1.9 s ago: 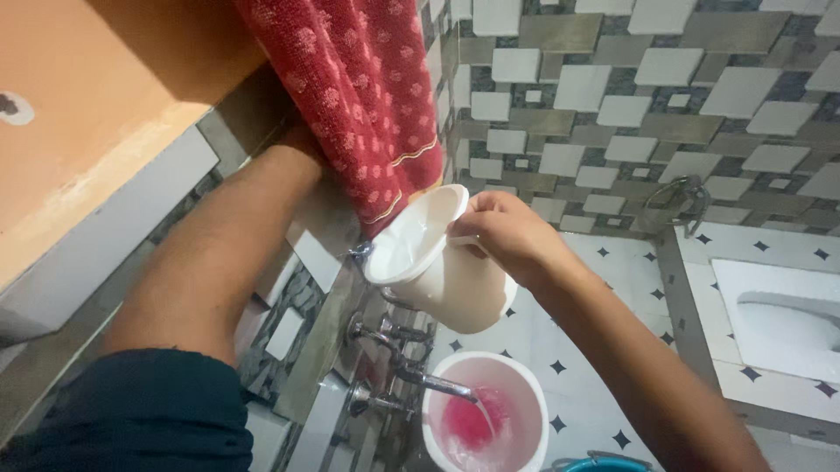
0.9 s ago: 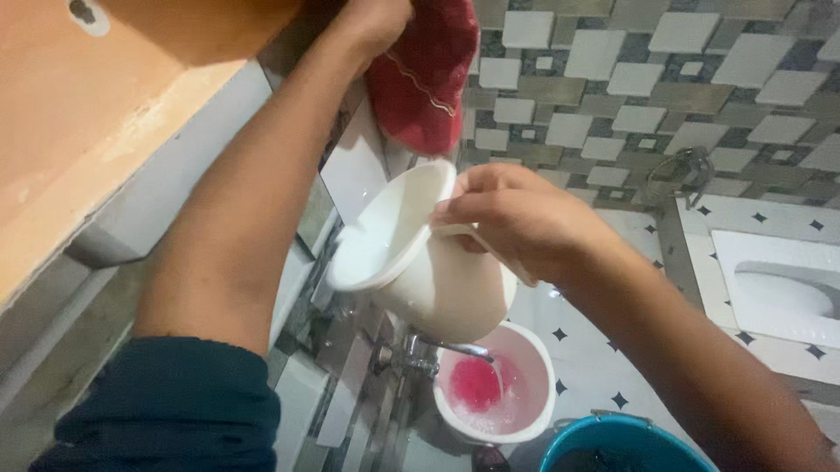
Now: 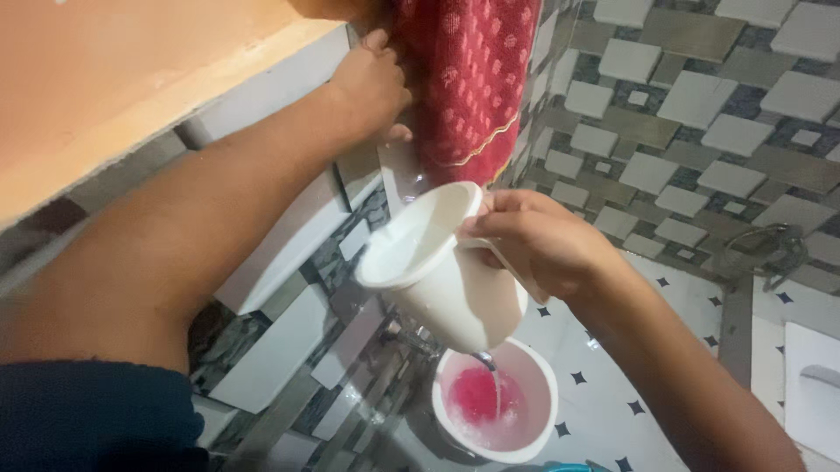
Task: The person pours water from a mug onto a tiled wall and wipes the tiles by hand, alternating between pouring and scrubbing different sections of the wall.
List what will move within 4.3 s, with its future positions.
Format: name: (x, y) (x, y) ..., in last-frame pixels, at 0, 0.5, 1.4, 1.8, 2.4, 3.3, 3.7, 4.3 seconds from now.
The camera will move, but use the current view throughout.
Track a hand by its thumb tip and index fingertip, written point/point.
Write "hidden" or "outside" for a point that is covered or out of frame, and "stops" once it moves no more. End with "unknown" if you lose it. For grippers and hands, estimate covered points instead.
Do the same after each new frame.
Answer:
white plastic mug: (444, 269) (467, 303) (494, 288) (480, 279) (404, 247) (404, 317) (389, 356) (334, 375)
red patterned towel: (466, 85) (448, 59) outside (410, 14) (419, 23) (408, 108) stops
left hand: (400, 143)/(384, 102) (492, 50)/(477, 74) (424, 81)/(414, 73) (430, 150)/(443, 89) (402, 100)/(394, 98) (344, 186)/(371, 139) (345, 200)/(371, 144) (302, 236)/(327, 201)
right hand: (467, 223)/(456, 226) (489, 264)/(484, 271) (527, 248)/(519, 252) (513, 239)/(507, 239) (447, 189)/(440, 195) (414, 275)/(400, 272) (400, 305)/(394, 303) (369, 311)/(358, 307)

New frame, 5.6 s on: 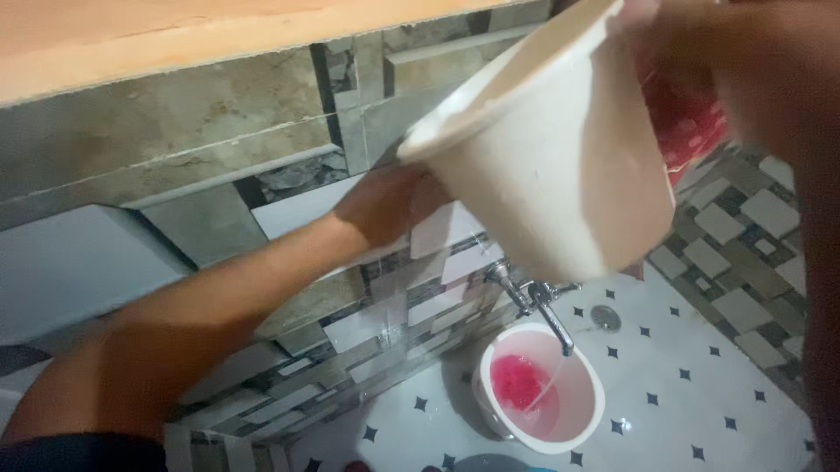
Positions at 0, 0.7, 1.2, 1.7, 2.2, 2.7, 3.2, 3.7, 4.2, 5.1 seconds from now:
white plastic mug: (551, 147) (556, 150) (462, 191) (346, 233) (284, 268) (414, 225) (487, 202) (514, 220) (532, 224) (500, 260)
left hand: (405, 205)/(454, 185) (351, 245)/(390, 223) (308, 170)/(310, 108) (126, 232)/(58, 204) (327, 285)/(312, 252) (323, 226)/(342, 203) (377, 186)/(376, 166) (382, 251)/(404, 240) (428, 229)/(443, 227) (316, 305)/(359, 286)
right hand: (613, 23)/(619, 49) outside/(606, 11) (499, 29)/(507, 24) (351, 92)/(359, 80) (266, 119)/(278, 117) (443, 80)/(445, 79) (537, 72)/(528, 71) (541, 135)/(538, 128) (543, 125)/(534, 116) (502, 186)/(504, 179)

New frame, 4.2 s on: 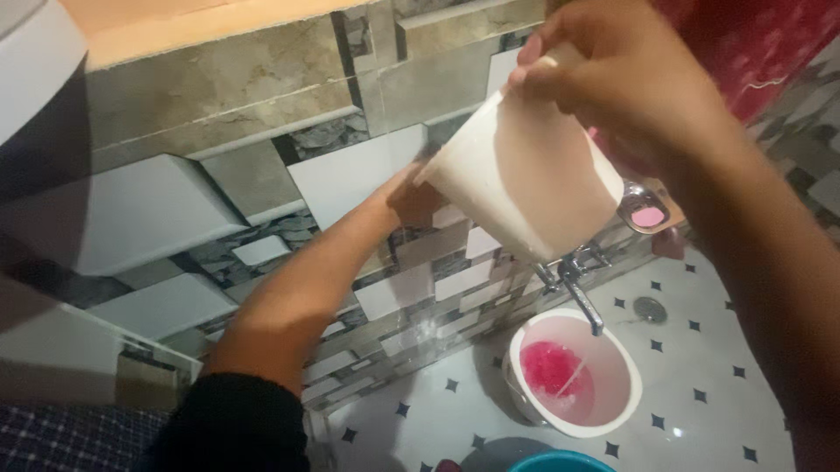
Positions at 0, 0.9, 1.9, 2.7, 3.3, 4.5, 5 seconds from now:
white plastic mug: (522, 170) (498, 210) (338, 333) (362, 335) (288, 345) (441, 302) (465, 307)
left hand: (450, 203)/(465, 201) (347, 272)/(386, 256) (327, 336)/(313, 313) (185, 353)/(224, 334) (220, 343)/(253, 329) (350, 301)/(372, 296) (414, 302)/(428, 307)
right hand: (527, 76)/(522, 70) (497, 139)/(502, 134) (366, 280)/(368, 287) (368, 293)/(365, 296) (298, 289)/(295, 289) (450, 272)/(449, 273) (460, 280)/(467, 282)

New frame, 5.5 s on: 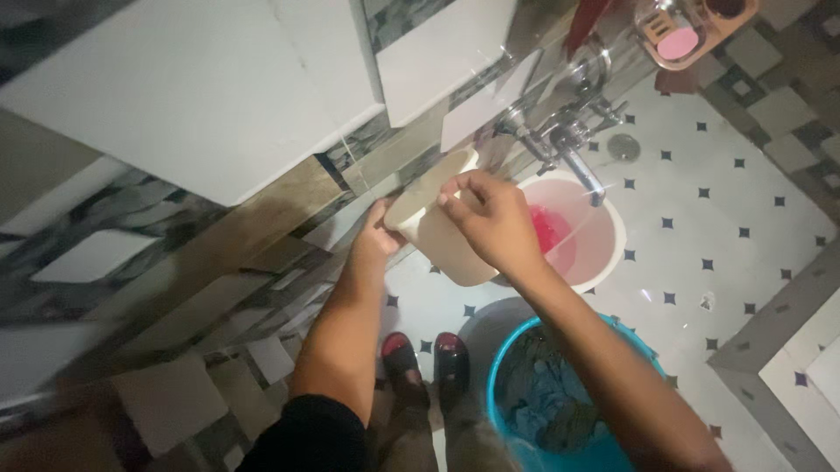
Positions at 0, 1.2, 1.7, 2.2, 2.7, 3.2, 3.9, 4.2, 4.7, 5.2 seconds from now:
white plastic mug: (444, 220) (410, 253) (370, 282) (368, 284) (310, 333) (361, 310) (362, 332) (446, 340) (593, 378) (636, 359)
left hand: (402, 194)/(417, 195) (361, 252)/(372, 250) (333, 273)/(337, 273) (277, 319)/(293, 313) (270, 332)/(286, 327) (272, 329)/(269, 338) (242, 335)/(278, 318) (252, 320)/(289, 299) (382, 279)/(401, 291) (464, 244)/(461, 255)
right hand: (446, 201)/(451, 193) (387, 240)/(393, 229) (390, 271)/(388, 268) (372, 281)/(377, 276) (305, 296)/(304, 292) (342, 297)/(347, 292) (359, 308)/(357, 297) (453, 320)/(455, 316) (612, 371)/(615, 382) (650, 375)/(689, 385)

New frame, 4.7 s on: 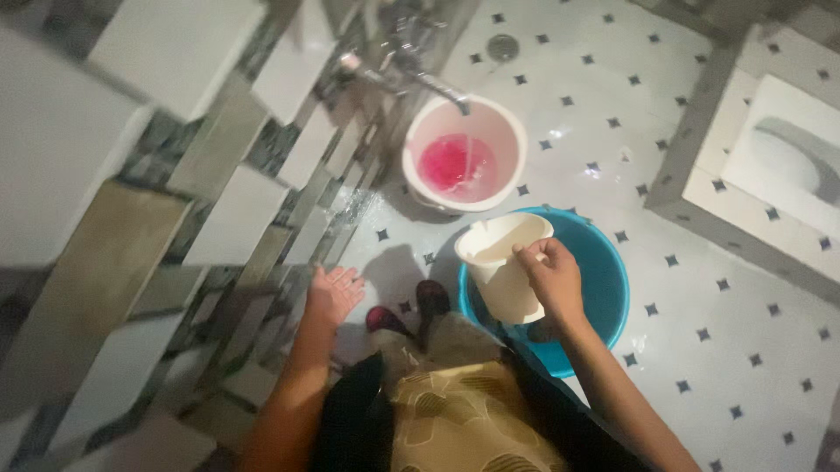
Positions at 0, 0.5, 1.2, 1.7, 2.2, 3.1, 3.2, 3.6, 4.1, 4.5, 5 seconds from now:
white plastic mug: (505, 265) (540, 232) (489, 159) (478, 169) (475, 178) (471, 186) (468, 186) (470, 171) (509, 166) (555, 155) (601, 171)
left hand: (316, 267)/(342, 269) (378, 202)/(384, 214) (442, 169)/(446, 171) (458, 176)/(455, 181) (461, 186)/(461, 187) (458, 190)/(457, 195) (458, 189)/(454, 197) (458, 181)/(456, 186) (490, 181)/(491, 183) (530, 176)/(525, 185) (571, 120)/(572, 119)
right hand: (517, 251)/(524, 259) (552, 240)/(590, 234) (481, 185)/(485, 191) (466, 188)/(464, 187) (468, 190)/(465, 190) (457, 200)/(458, 203) (456, 200)/(457, 202) (458, 190)/(457, 187) (503, 186)/(506, 187) (558, 185)/(561, 178) (611, 220)/(614, 215)

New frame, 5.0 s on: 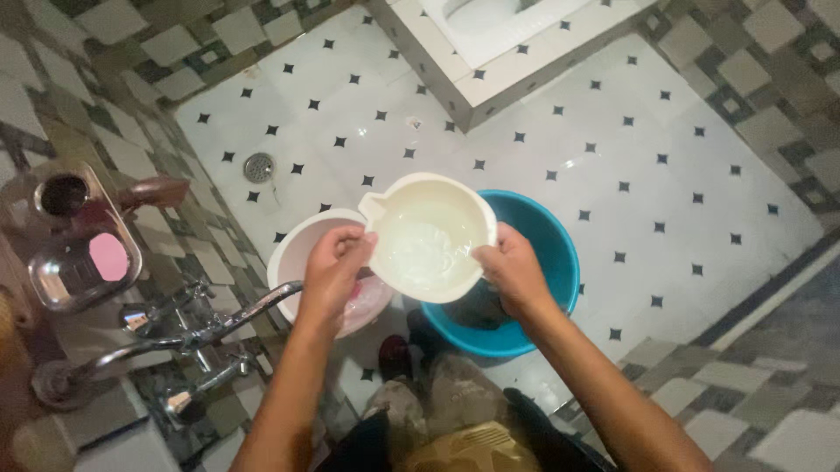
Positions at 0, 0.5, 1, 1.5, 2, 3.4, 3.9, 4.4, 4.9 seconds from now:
white plastic mug: (428, 237) (516, 314) (686, 397) (814, 459) outside outside outside outside outside
left hand: (366, 243)/(364, 236) (462, 294)/(459, 271) (620, 342)/(632, 320) (745, 385)/(771, 371) (746, 404)/(765, 404) unknown
right hand: (476, 253)/(473, 243) (564, 355)/(570, 355) outside/(752, 469) outside outside outside outside unknown

